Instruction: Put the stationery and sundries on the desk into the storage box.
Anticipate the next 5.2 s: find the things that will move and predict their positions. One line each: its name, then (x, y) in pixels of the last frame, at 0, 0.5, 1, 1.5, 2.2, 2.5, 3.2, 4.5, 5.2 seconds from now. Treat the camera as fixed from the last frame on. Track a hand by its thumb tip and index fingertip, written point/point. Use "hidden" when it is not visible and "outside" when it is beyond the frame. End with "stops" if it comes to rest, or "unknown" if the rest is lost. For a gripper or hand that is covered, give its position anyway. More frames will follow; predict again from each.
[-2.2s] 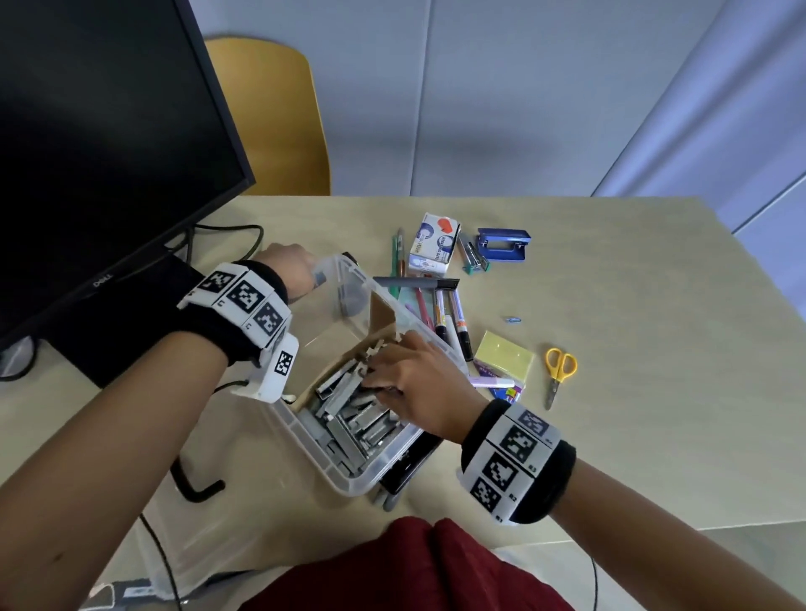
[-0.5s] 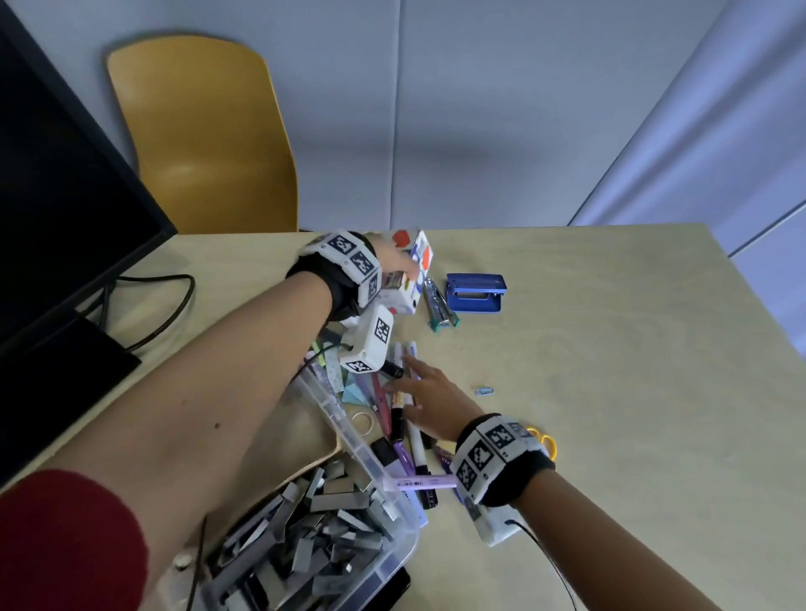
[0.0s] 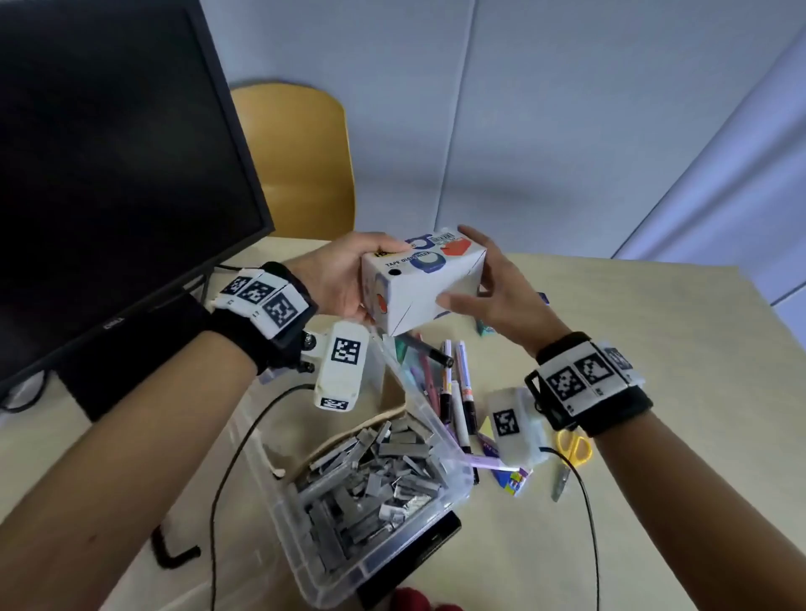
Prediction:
transparent storage box: (353, 464) (353, 464) (371, 451) (381, 456) (400, 458) (402, 457) (394, 464) (394, 464) (406, 464)
small white printed carton: (422, 280) (307, 372) (310, 417) (298, 409) (320, 390) (337, 388) hidden (345, 386) (345, 386)
blue hole punch: (518, 306) (518, 306) (518, 306) (518, 306) (518, 306) (518, 306) (518, 305) (462, 256) (369, 395)
left hand: (409, 252)/(425, 272) (270, 324)/(256, 339) (290, 358)/(274, 372) (290, 361)/(278, 373) (322, 342)/(308, 358) (331, 337)/(327, 352) (499, 282)/(492, 288) (454, 245)/(461, 253) (335, 401)/(361, 339)
right hand: (438, 300)/(454, 231) (323, 350)/(342, 305) (299, 407)/(319, 395) (282, 434)/(312, 413) (311, 401)/(337, 376) (328, 394)/(347, 392) (545, 293)/(535, 297) (479, 261)/(489, 229) (371, 406)/(358, 363)

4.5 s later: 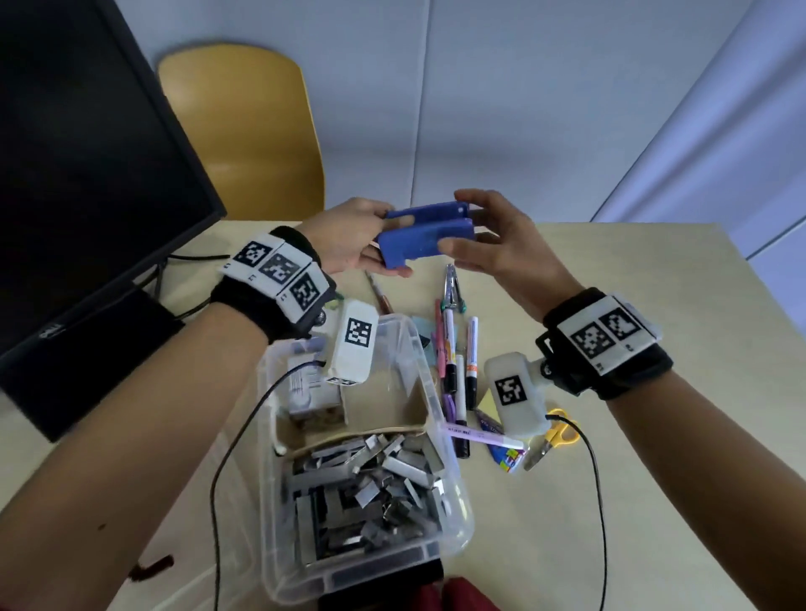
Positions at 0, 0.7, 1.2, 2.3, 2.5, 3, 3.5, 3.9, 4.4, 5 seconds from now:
transparent storage box: (361, 454) (380, 453) (385, 452) (382, 448) (386, 450) (378, 453) (369, 456) (372, 457) (376, 453) (377, 453)
blue hole punch: (426, 233) (331, 391) (327, 419) (320, 423) (317, 423) (329, 430) stops
small metal and green stapler: (452, 289) (452, 289) (452, 289) (452, 289) (452, 289) (452, 289) (452, 298) (453, 282) (420, 269) (326, 395)
left hand: (413, 223)/(422, 230) (299, 397)/(325, 328) (301, 380)/(311, 351) (304, 390)/(307, 348) (303, 386)/(312, 345) (323, 346)/(316, 320) (391, 334)/(379, 324) (392, 337)/(378, 329) (348, 348)/(349, 327) (318, 348)/(318, 342)
right hand: (439, 240)/(449, 203) (330, 405)/(315, 359) (324, 437)/(304, 412) (321, 422)/(323, 416) (332, 416)/(310, 425) (360, 377)/(350, 373) (443, 277)/(438, 277) (437, 307)/(441, 298) (422, 258)/(415, 252) (313, 399)/(302, 388)

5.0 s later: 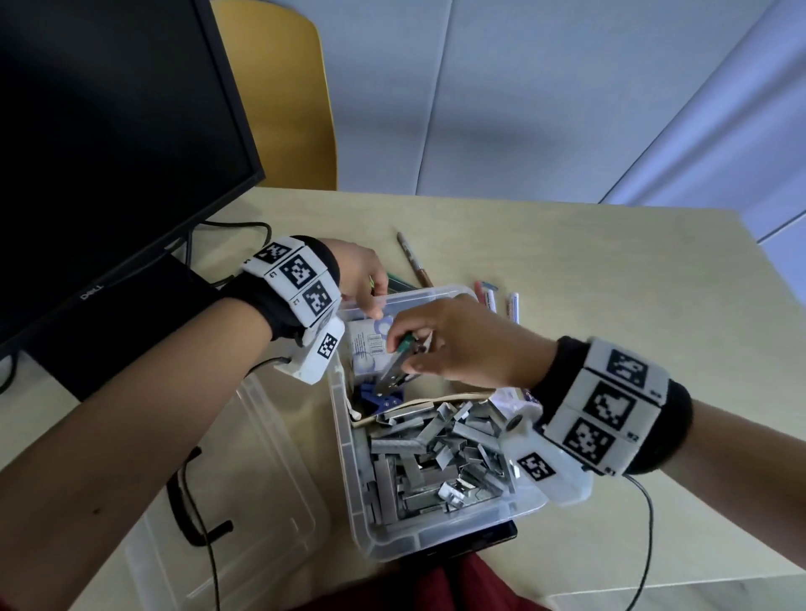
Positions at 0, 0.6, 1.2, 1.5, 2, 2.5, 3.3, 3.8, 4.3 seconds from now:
transparent storage box: (431, 422) (428, 424) (432, 421) (433, 419) (434, 420) (436, 423) (446, 433) stops
small metal and green stapler: (397, 362) (360, 400) (363, 393) (369, 396) (365, 394) (367, 398) (375, 410) stops
yellow sticky note pack: (560, 385) (560, 385) hidden hidden hidden hidden (537, 379) (554, 366) (461, 301)
left hand: (378, 316)/(375, 312) (382, 317)/(378, 307) (382, 317)/(377, 309) (382, 316)/(378, 308) (382, 317)/(376, 311) (380, 316)/(372, 317) (427, 307)/(404, 322) (429, 310)/(406, 321) (390, 337)/(364, 316)
right hand: (399, 363)/(384, 352) (370, 387)/(338, 379) (367, 390)/(375, 381) (387, 380)/(389, 384) (366, 390)/(394, 382) (378, 388)/(402, 386) (531, 387)/(535, 357) (533, 361)/(545, 333) (470, 285)/(503, 289)

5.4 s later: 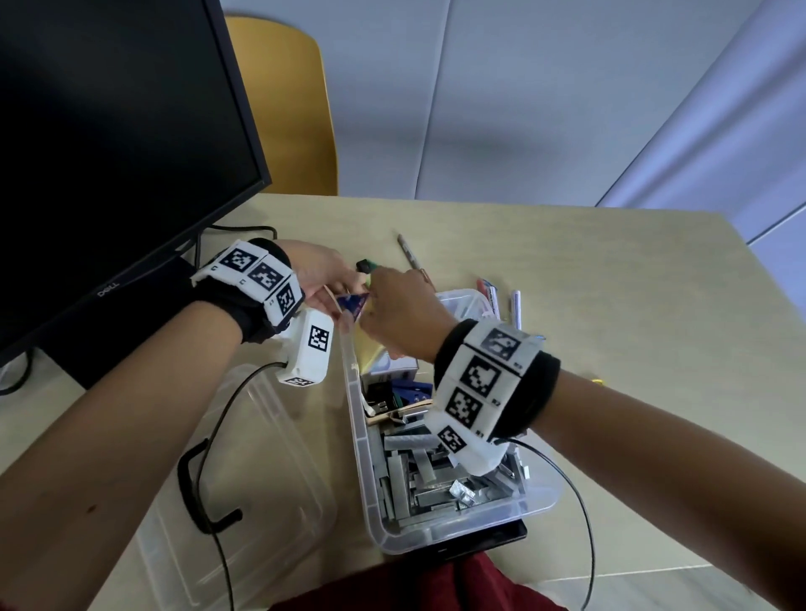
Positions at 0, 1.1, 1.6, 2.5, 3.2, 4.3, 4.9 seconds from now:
yellow sticky note pack: (363, 328) (412, 289) (415, 266) (373, 322) (366, 363) hidden hidden
left hand: (360, 289)/(355, 305) (414, 274)/(413, 270) (409, 247)/(414, 233) (357, 305)/(351, 312) (364, 351)/(367, 320) (423, 300)/(419, 293) (468, 302)/(458, 304)
right hand: (364, 304)/(366, 300) (437, 253)/(426, 266) (441, 267)/(447, 261) (396, 304)/(411, 304) (399, 334)/(415, 328) (475, 277)/(462, 283) (488, 335)/(507, 310)

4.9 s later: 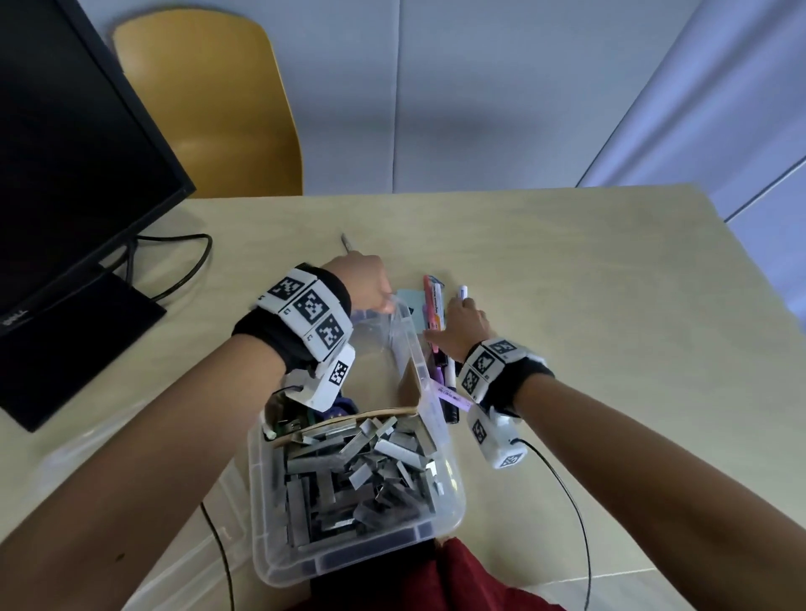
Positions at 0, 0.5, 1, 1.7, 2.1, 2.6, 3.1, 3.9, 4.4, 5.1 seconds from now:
small white printed carton: (305, 373) (305, 373) (305, 373) (305, 373) (305, 373) (305, 373) (305, 373) hidden hidden (324, 369)
light blue sticky notes: (411, 306) (411, 306) (408, 296) (434, 340) (439, 348) (407, 266) (271, 346) (264, 371) (271, 391) (284, 397)
white marker with black cap and orange print: (462, 299) (482, 306) (485, 313) stops
white marker with black cap and orange print: hidden (453, 299) hidden hidden hidden (480, 342) stops
slim white marker with black cap: (450, 384) (467, 393) (485, 402) stops
red pen: (429, 302) (425, 294) (399, 266) (448, 358) stops
left hand: (390, 307)/(371, 313) (393, 305)/(380, 316) (391, 305)/(375, 314) (389, 305)/(362, 296) (376, 312)/(361, 316) (324, 287)/(333, 286) (263, 342)/(263, 318) (264, 334)/(270, 335) (261, 330)/(278, 333) (271, 360)/(281, 328)
right hand: (428, 336)/(451, 307) (450, 328)/(454, 318) (408, 307)/(417, 285) (441, 354)/(440, 317) (470, 337)/(462, 342) (447, 252)/(441, 249) (316, 323)/(312, 331) (293, 355)/(287, 375) (264, 356)/(270, 369) (301, 316)/(302, 322)

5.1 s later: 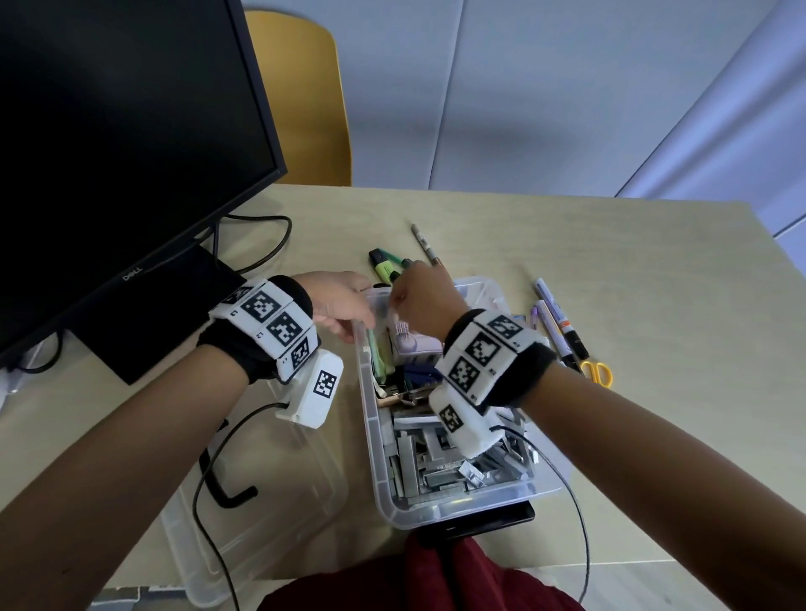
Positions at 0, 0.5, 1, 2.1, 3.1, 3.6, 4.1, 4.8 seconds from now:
small white printed carton: (413, 343) (414, 334) (412, 332) hidden hidden hidden hidden (456, 353)
white marker with black cap and orange print: (560, 317) (560, 317) (560, 317) (559, 317) (586, 214) (586, 268) (615, 272) (572, 181)
white marker with black cap and orange print: (557, 335) (557, 335) (557, 335) (557, 335) (557, 335) (555, 328) (628, 273) (562, 220)
lilac and white highlighter pen: (621, 399) (621, 399) (621, 399) (621, 399) (621, 399) (621, 399) (621, 399) (618, 362)
left hand: (372, 327)/(373, 302) (372, 311)/(367, 284) (362, 321)/(362, 284) (502, 279)/(471, 278) (574, 232)/(562, 236) (569, 270)/(558, 271) (583, 295)/(587, 301) (579, 197)/(567, 219)
right hand: (399, 290)/(394, 298) (431, 321)/(427, 317) (427, 339)/(429, 333) (569, 321)/(576, 329) (608, 235)/(597, 238) (559, 344)/(563, 342) (613, 305)/(619, 294) (566, 337)/(578, 336)

